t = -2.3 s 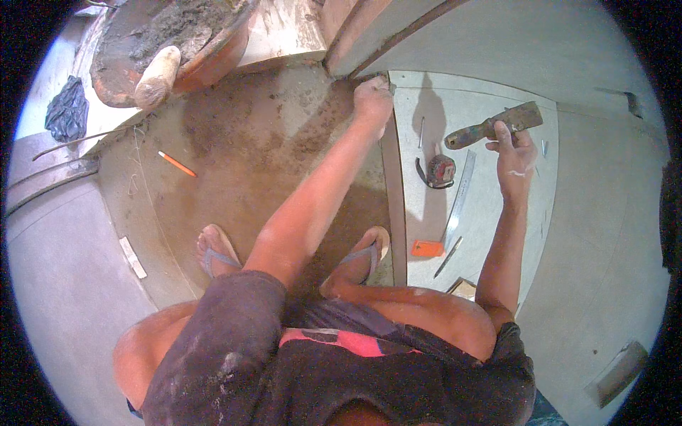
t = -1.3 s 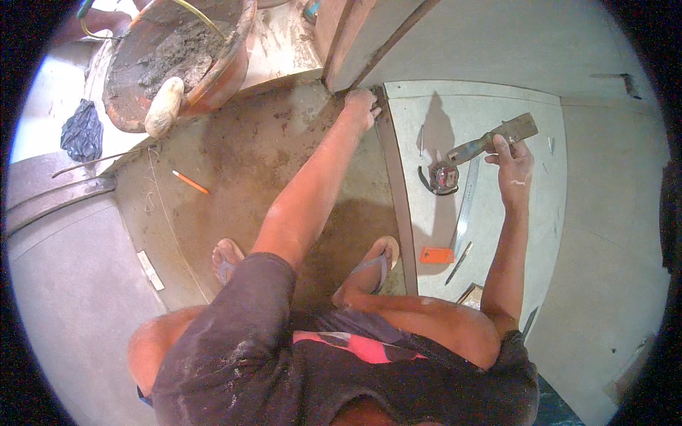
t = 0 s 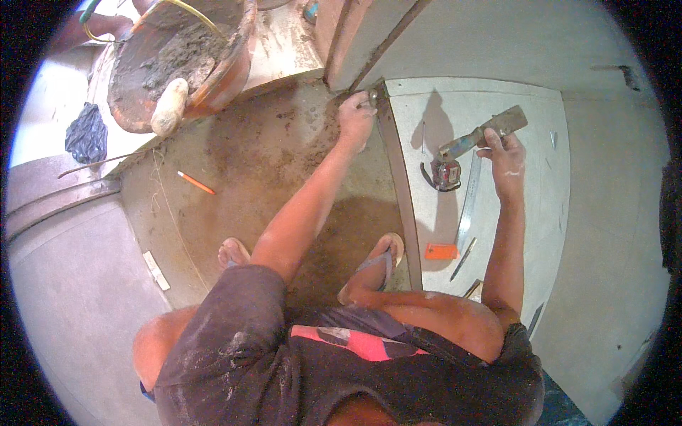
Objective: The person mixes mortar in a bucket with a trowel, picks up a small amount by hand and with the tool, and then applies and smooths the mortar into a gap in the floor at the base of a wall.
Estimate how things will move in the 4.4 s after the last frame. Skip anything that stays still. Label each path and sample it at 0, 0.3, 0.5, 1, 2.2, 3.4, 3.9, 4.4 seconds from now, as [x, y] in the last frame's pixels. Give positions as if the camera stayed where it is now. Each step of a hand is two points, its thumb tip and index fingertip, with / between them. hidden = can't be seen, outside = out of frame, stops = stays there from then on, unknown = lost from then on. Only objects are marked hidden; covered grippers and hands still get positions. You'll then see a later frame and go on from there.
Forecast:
metal putty knife: [484, 134] [485, 135] [485, 137] [475, 134] [449, 127] [325, 105] [316, 99] [318, 99]
left hand: [373, 109]/[371, 96] [375, 99]/[378, 85] [374, 102]/[380, 88] [365, 122]/[370, 108] [164, 131]/[153, 101] [394, 141]/[388, 122] [394, 136]/[387, 120] [392, 131]/[386, 116]
right hand: [488, 129]/[485, 127] [488, 131]/[485, 129] [489, 133]/[485, 131] [478, 128]/[475, 128] [451, 122]/[451, 125] [329, 120]/[330, 114] [329, 110]/[329, 103] [332, 104]/[333, 98]

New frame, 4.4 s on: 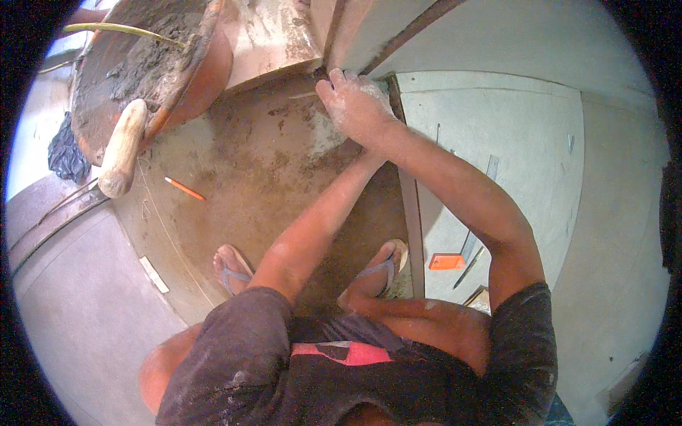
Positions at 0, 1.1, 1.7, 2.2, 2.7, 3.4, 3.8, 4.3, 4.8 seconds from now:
metal putty knife: [313, 94] [334, 80] [314, 101] [301, 107] [323, 99] [334, 93] [333, 80] [335, 83] hidden
left hand: [400, 127]/[393, 108] [393, 124]/[388, 109] [365, 155]/[363, 141] [351, 164]/[345, 151] [346, 158]/[339, 146] [344, 167]/[340, 155] [341, 161]/[336, 149] [349, 156]/[343, 141] [357, 151]/[352, 135]
right hand: [330, 100]/[331, 93] [337, 102]/[337, 93] [328, 111]/[328, 104] [322, 116]/[318, 106] [339, 108]/[335, 96] [341, 104]/[337, 93] [340, 100]/[335, 88] [339, 104]/[337, 93] [338, 115]/[331, 102]

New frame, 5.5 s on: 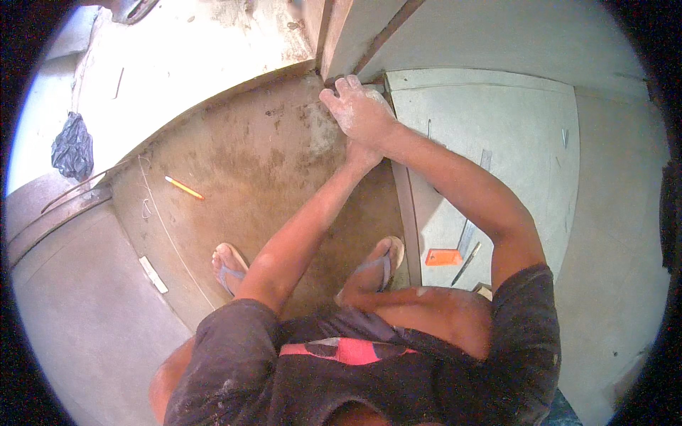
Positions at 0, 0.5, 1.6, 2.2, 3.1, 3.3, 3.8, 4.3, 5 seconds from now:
metal putty knife: hidden hidden [472, 85] [475, 97] [372, 183] [367, 175] [369, 189] [371, 188] [392, 132]
left hand: [388, 132]/[377, 114] [388, 127]/[379, 108] [377, 103]/[379, 76] [370, 123]/[373, 107] [233, 80]/[240, 30] outside [236, 0]/outside [282, 66]/[282, 26] [306, 136]/[311, 110]
right hand: [337, 108]/[330, 96] [338, 111]/[331, 97] [471, 89]/[473, 90] [478, 99]/[476, 97] [371, 178]/[376, 176] [366, 173]/[374, 170] [366, 173]/[367, 179] [362, 192]/[366, 189] [385, 153]/[399, 144]

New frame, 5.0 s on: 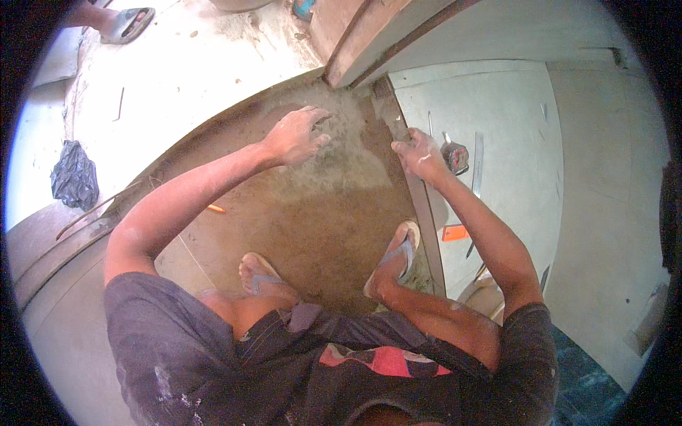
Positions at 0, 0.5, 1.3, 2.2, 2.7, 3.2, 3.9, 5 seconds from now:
metal putty knife: [399, 128] [412, 114] [413, 108] [414, 111] [420, 115] [409, 118] [403, 112] [401, 113]
left hand: [326, 138]/[326, 114] [335, 145]/[337, 124] [378, 126]/[375, 106] [394, 90]/[383, 91] [395, 91]/[377, 94] [373, 96]/[365, 97] [375, 101]/[369, 103] [382, 96]/[378, 98]
right hand: [396, 147]/[404, 138] [419, 139]/[423, 112] [419, 133]/[425, 109] [420, 133]/[426, 116] [423, 136]/[428, 121] [411, 134]/[418, 113] [400, 122]/[406, 107] [395, 124]/[405, 110]

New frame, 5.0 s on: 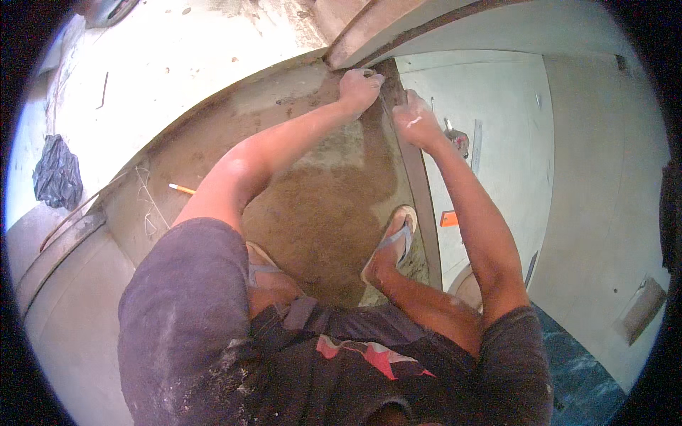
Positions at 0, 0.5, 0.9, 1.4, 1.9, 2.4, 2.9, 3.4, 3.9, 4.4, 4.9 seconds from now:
metal putty knife: [401, 97] [404, 103] [399, 98] [393, 90] [398, 93] [396, 102] [398, 99] [413, 120] [457, 228] [448, 220] [444, 207]
left hand: [380, 79]/[374, 81] [384, 75]/[373, 78] [380, 75]/[371, 77] [378, 75]/[369, 79] [381, 75]/[372, 80] [382, 75]/[371, 77] [388, 82]/[381, 68] [403, 80]/[400, 80] [392, 74]/[392, 74] [396, 84]/[396, 83] [396, 90]/[382, 70]
right hand: [394, 108]/[404, 94] [402, 112]/[409, 105] [397, 110]/[399, 106] [390, 103]/[397, 99] [397, 102]/[405, 100] [391, 109]/[395, 113] [400, 107]/[396, 112] [416, 129]/[421, 135] [463, 240]/[454, 238] [454, 234]/[444, 231] [450, 223]/[441, 217]

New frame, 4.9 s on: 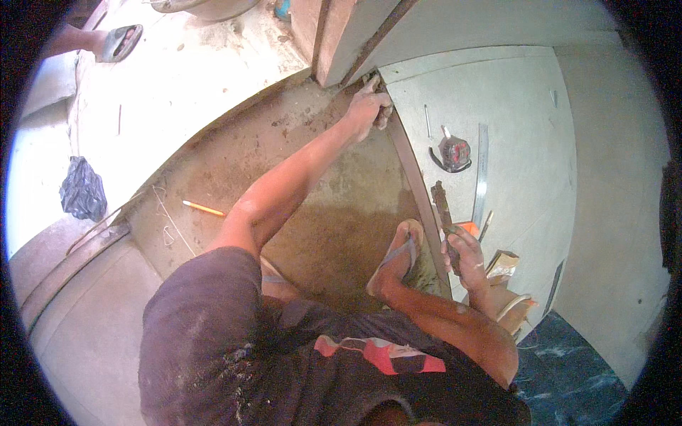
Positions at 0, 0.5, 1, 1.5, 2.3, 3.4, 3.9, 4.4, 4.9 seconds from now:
metal putty knife: [447, 219] [446, 221] [444, 210] [411, 150] [379, 111] [407, 149] [411, 142] [359, 128] hidden
left hand: [389, 101]/[378, 81] [382, 113]/[375, 83] [366, 100]/[353, 90] [364, 88]/[352, 89] [368, 90]/[359, 93] [374, 90]/[364, 85] [377, 89]/[367, 82] [374, 97]/[370, 89] [372, 102]/[365, 95]
right hand: [453, 237]/[445, 230] [450, 240]/[444, 234] [448, 231]/[442, 221] [410, 165]/[411, 152] [377, 127]/[382, 112] [414, 170]/[412, 150] [421, 169]/[419, 149] [375, 109]/[362, 96] [346, 108]/[340, 98]

